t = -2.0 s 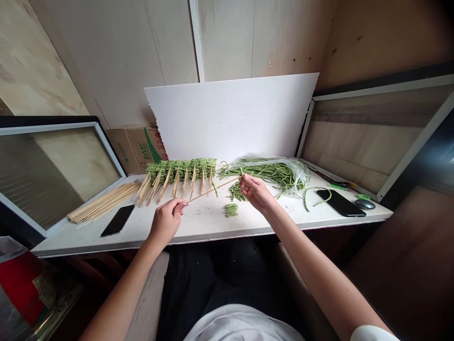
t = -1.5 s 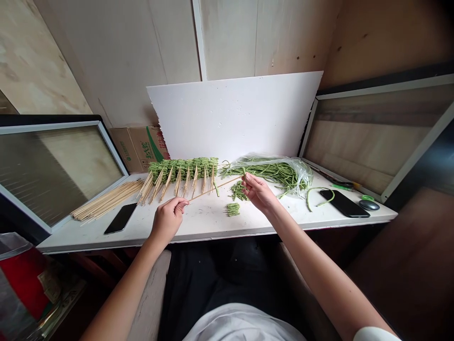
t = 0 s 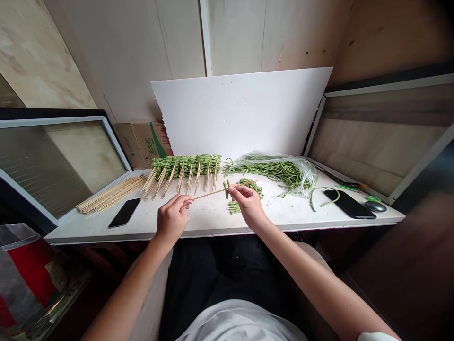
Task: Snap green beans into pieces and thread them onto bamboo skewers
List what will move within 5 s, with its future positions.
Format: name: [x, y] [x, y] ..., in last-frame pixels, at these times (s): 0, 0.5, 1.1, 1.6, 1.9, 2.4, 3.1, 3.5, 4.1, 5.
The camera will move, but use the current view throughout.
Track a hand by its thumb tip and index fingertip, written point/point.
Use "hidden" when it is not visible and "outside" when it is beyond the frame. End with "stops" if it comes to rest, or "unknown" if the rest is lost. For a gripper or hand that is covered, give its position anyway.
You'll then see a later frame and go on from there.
bamboo skewer with bean pieces: [214, 192] [213, 191] [209, 184] [210, 185] [211, 184] [214, 187] [214, 187] [213, 187] [213, 189] [217, 192]
green bean piece: [228, 186] [226, 185] [218, 181] [218, 183] [219, 181] [222, 184] [222, 185] [222, 184] [222, 187] [225, 187]
green bean piece: hidden hidden hidden [237, 198] [245, 174] [248, 175] [247, 175] [247, 175] [241, 178] [230, 184]
left hand: [183, 202]/[193, 204] [181, 202]/[191, 203] [180, 197]/[186, 198] [180, 197]/[186, 198] [180, 197]/[185, 198] [183, 198]/[188, 199] [184, 198]/[189, 200] [184, 199]/[189, 201] [181, 200]/[188, 201] [191, 203]/[194, 204]
right hand: [229, 189]/[231, 194] [225, 192]/[228, 191] [232, 191]/[230, 192] [236, 196]/[236, 198] [247, 177]/[244, 178] [248, 175]/[247, 176] [248, 175]/[246, 176] [249, 175]/[245, 176] [243, 179]/[241, 181] [231, 189]/[228, 191]

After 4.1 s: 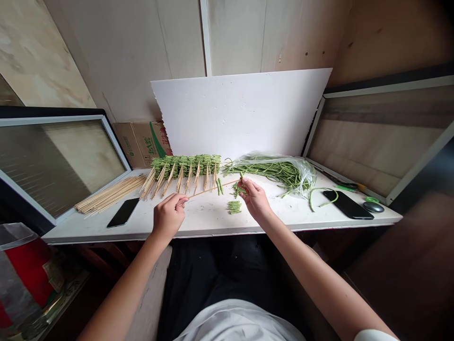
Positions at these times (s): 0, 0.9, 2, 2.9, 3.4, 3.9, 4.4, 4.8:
green bean piece: [241, 178] [229, 184] [224, 183] stops
left hand: [181, 200]/[188, 201] [190, 203]/[193, 203] [185, 198]/[189, 200] stops
right hand: [243, 179]/[241, 181] [230, 189]/[228, 191] [246, 176]/[235, 184] [242, 197]/[239, 199] [249, 177]/[245, 178] stops

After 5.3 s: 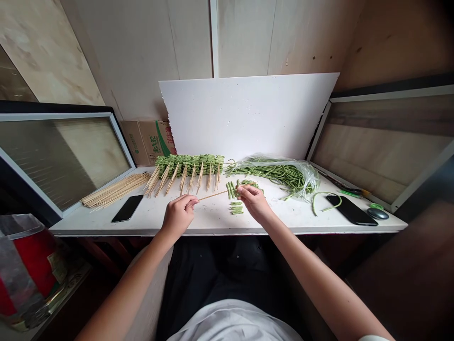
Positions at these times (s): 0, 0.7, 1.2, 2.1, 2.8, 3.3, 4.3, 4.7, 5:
green bean piece: hidden hidden [239, 197] [250, 180] [248, 180] [248, 180] [245, 182] [237, 187] [235, 186]
right hand: [238, 188]/[240, 191] [240, 200]/[237, 201] [242, 198]/[238, 196] [252, 180]/[249, 181] [250, 181]/[247, 181] [250, 181]/[247, 182] [247, 182]/[245, 184] [238, 186]/[239, 190] [239, 186]/[235, 188]

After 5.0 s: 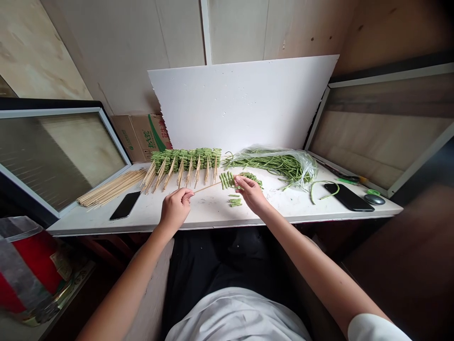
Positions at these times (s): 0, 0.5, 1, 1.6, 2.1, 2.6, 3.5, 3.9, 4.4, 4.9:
right hand: [236, 178]/[233, 180] [237, 195]/[236, 197] [237, 196]/[234, 199] [247, 173]/[244, 175] [246, 172]/[241, 173] [246, 172]/[241, 173] [247, 170]/[245, 173] [245, 171]/[245, 174] [242, 175]/[242, 179] [242, 175]/[240, 179]

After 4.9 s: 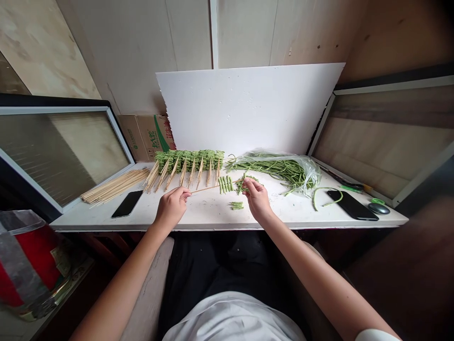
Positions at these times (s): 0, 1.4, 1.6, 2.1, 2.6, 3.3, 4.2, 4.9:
green bean piece: [244, 177] [229, 180] [229, 181] [230, 182] [231, 183] [232, 182] hidden hidden
green bean piece: hidden hidden [239, 203] [248, 184] [245, 177] [247, 176] [247, 176] [243, 179]
right hand: [245, 178]/[243, 183] [238, 201]/[238, 202] [239, 203]/[237, 204] [245, 182]/[245, 183] [247, 178]/[243, 179] [247, 179]/[248, 176] [248, 178]/[248, 178] [245, 179]/[245, 180]

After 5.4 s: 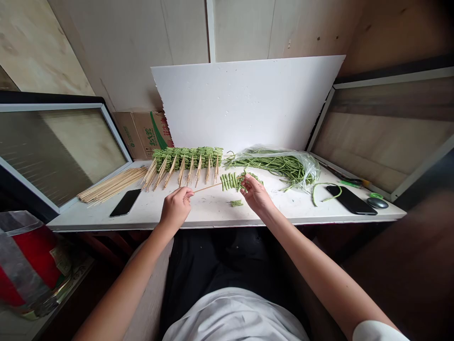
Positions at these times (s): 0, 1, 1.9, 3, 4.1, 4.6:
green bean piece: [242, 177] [231, 174] [233, 177] hidden hidden hidden
green bean piece: hidden [236, 202] [249, 173] [247, 173] [237, 181] [232, 176]
right hand: [246, 175]/[245, 176] [237, 197]/[235, 198] [250, 174]/[249, 175] [248, 174]/[246, 175] [239, 181]/[240, 183] [234, 200]/[234, 200]

